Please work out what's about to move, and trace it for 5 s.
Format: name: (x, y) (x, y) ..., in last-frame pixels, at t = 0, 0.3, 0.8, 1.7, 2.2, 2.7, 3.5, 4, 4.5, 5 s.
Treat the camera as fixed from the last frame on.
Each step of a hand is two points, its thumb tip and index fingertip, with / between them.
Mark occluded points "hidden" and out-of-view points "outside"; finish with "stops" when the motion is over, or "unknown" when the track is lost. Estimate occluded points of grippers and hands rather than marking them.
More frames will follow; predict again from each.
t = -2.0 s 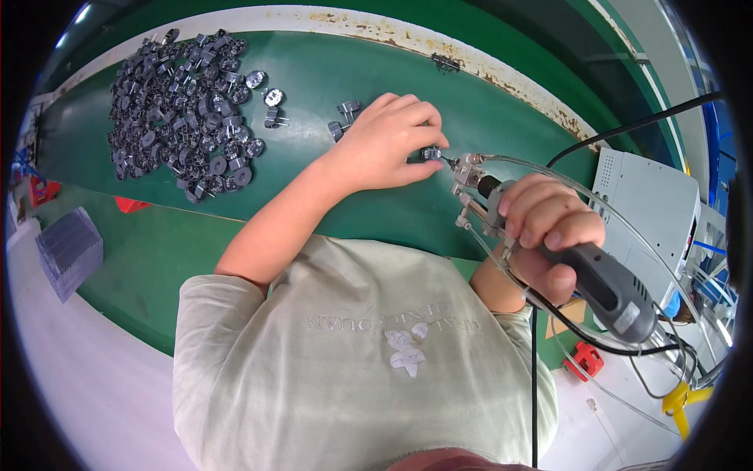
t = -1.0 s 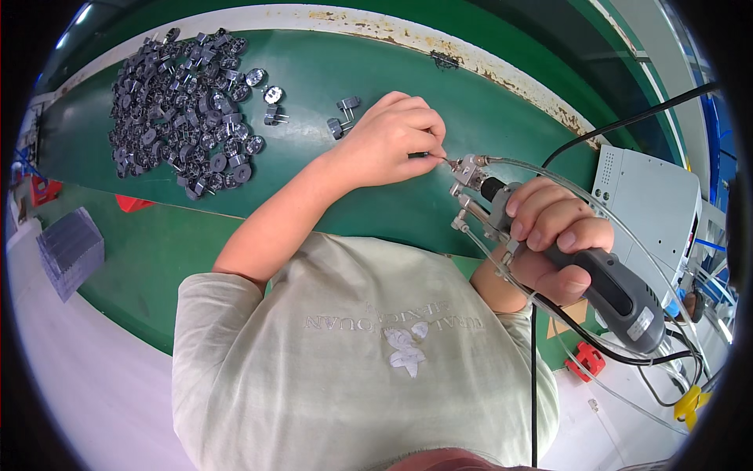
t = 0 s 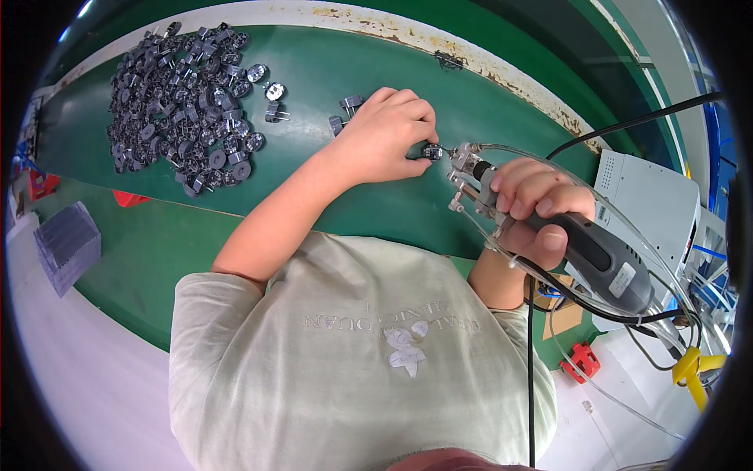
grey electric screwdriver: (572, 238) (570, 237) (564, 234) (581, 254) (567, 242) (565, 242) (609, 291) (584, 248) (584, 232) (579, 228)
round black plug insert: (432, 152) (432, 152) (433, 152) (433, 153) (433, 152) (442, 126) (459, 78) outside stops
round black plug insert: hidden hidden hidden hidden hidden hidden (372, 154) (369, 157) (433, 141) (434, 149)
right hand: (550, 242)/(543, 205) (547, 243)/(541, 204) (525, 220)/(530, 199) (549, 254)/(549, 224) (533, 239)/(533, 214) (522, 242)/(527, 215) (577, 306)/(585, 258) (551, 263)/(552, 223) (553, 229)/(553, 205) (542, 226)/(545, 202)

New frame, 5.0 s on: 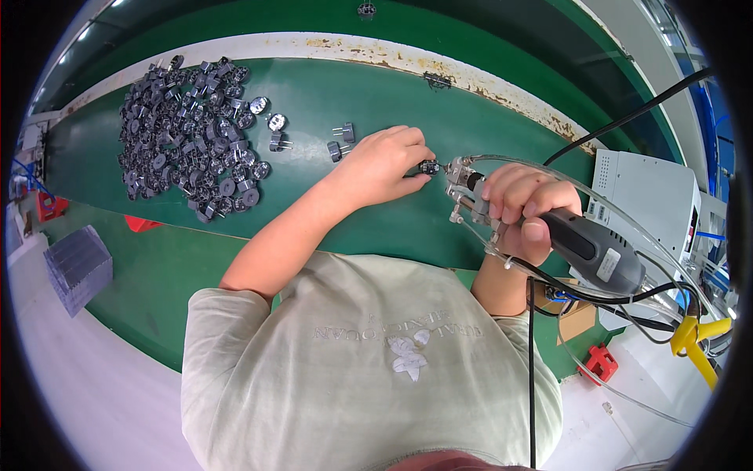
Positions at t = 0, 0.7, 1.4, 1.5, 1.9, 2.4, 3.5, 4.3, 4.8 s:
grey electric screwdriver: (565, 231) (563, 224) (554, 240) (553, 239) (553, 239) (544, 236) (579, 230) (571, 241) (561, 228)
round black plug insert: (428, 167) (427, 167) (426, 168) (425, 168) (424, 168) (421, 169) outside stops
round black plug insert: (347, 132) (347, 132) (347, 132) (347, 132) (347, 132) (347, 132) (347, 132) (422, 165) (422, 165)
left hand: (422, 178)/(429, 159) (423, 177)/(428, 156) (418, 177)/(428, 158) (418, 177)/(428, 157) (418, 176)/(428, 157) (419, 177)/(427, 160) (358, 144)/(359, 117) (412, 178)/(425, 152) (415, 178)/(421, 158)
right hand: (527, 232)/(531, 209) (498, 214)/(520, 200) (520, 246)/(520, 217) (518, 246)/(519, 216) (516, 246)/(517, 218) (484, 226)/(496, 212) (520, 220)/(545, 195) (528, 232)/(528, 217) (524, 224)/(524, 203)

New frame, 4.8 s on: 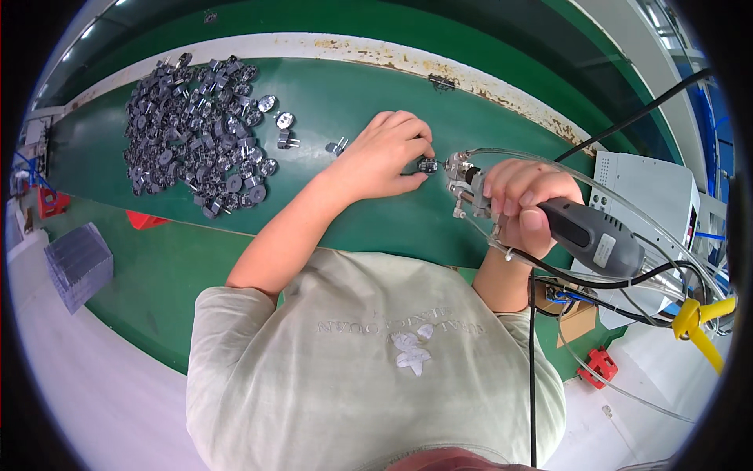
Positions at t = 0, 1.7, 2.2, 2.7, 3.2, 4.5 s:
grey electric screwdriver: (562, 223) (584, 249) (556, 230) (543, 231) (596, 280) (571, 237)
round black plug insert: (427, 165) (424, 168) (424, 169) (421, 169) (426, 105) (316, 12)
round black plug insert: (338, 147) (338, 147) (338, 147) (338, 147) hidden (407, 156)
left hand: (419, 177)/(425, 158) (421, 176)/(426, 159) (417, 174)/(425, 159) (418, 176)/(425, 160) (416, 107)/(419, 94) (404, 169)/(408, 147)
right hand: (527, 219)/(526, 200) (548, 259)/(555, 225) (523, 235)/(519, 209) (476, 216)/(495, 209) (565, 297)/(564, 253) (531, 247)/(529, 211)

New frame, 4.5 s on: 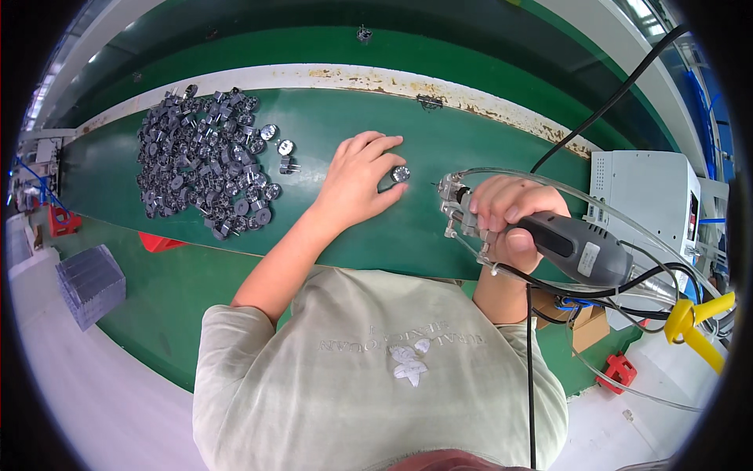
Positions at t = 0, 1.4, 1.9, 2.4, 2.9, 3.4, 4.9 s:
grey electric screwdriver: (553, 234) (530, 224) (574, 255) (560, 245) (546, 228) (540, 226) (531, 233)
round black plug insert: (399, 174) (424, 189) stops
left hand: (400, 188)/(402, 166) (415, 201)/(420, 183) stops
right hand: (511, 248)/(510, 214) (463, 217)/(488, 209) (543, 251)/(544, 237) (525, 245)/(526, 221) (512, 232)/(515, 212) (505, 233)/(507, 211) (497, 242)/(498, 219)

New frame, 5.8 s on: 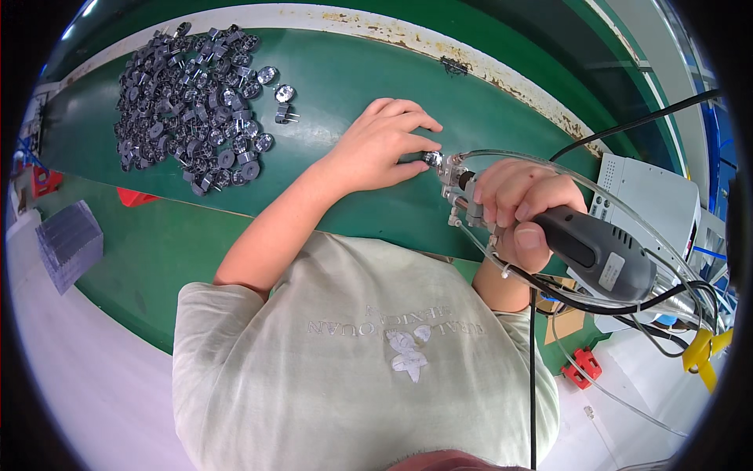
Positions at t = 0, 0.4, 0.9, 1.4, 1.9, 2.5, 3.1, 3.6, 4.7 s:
grey electric screwdriver: (565, 231) (567, 229) (566, 229) (565, 230) (565, 231) (551, 233) (580, 239) (591, 234) (601, 249)
round black plug insert: (432, 159) (432, 160) (435, 160) (438, 162) (438, 161) (440, 160) (441, 10) outside outside
round black plug insert: (285, 93) (285, 93) (285, 93) (285, 93) (285, 93) (285, 93) (285, 93) hidden (452, 153)
left hand: (420, 165)/(434, 150) (419, 166)/(435, 150) (420, 166)/(436, 151) (421, 167)/(436, 151) (421, 167)/(436, 151) (420, 167)/(434, 152) (446, 27)/outside (355, 100)/(355, 70) (435, 164)/(446, 141)
right hand: (515, 232)/(523, 209) (515, 235)/(525, 210) (516, 238)/(526, 211) (520, 241)/(527, 212) (519, 238)/(526, 212) (467, 213)/(491, 204) (553, 253)/(557, 211) (553, 231)/(566, 204) (573, 253)/(575, 225)

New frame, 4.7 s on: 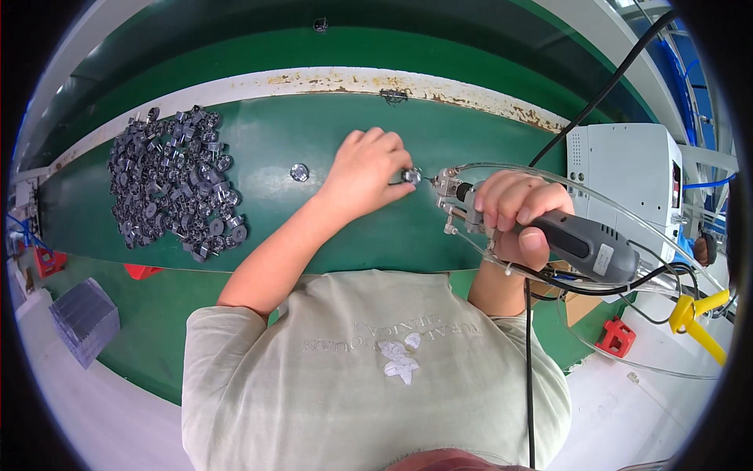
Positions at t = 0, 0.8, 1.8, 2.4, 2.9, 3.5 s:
grey electric screwdriver: (555, 230) (532, 225) (543, 232) (553, 245) stops
left hand: (401, 190)/(405, 166) (398, 188)/(402, 168) (415, 177)/(410, 172) (404, 174)/(403, 166) stops
right hand: (525, 242)/(524, 214) (486, 231)/(498, 203) (545, 262)/(537, 221) (543, 275)/(539, 233) (544, 287)/(543, 238) (556, 290)/(546, 238)

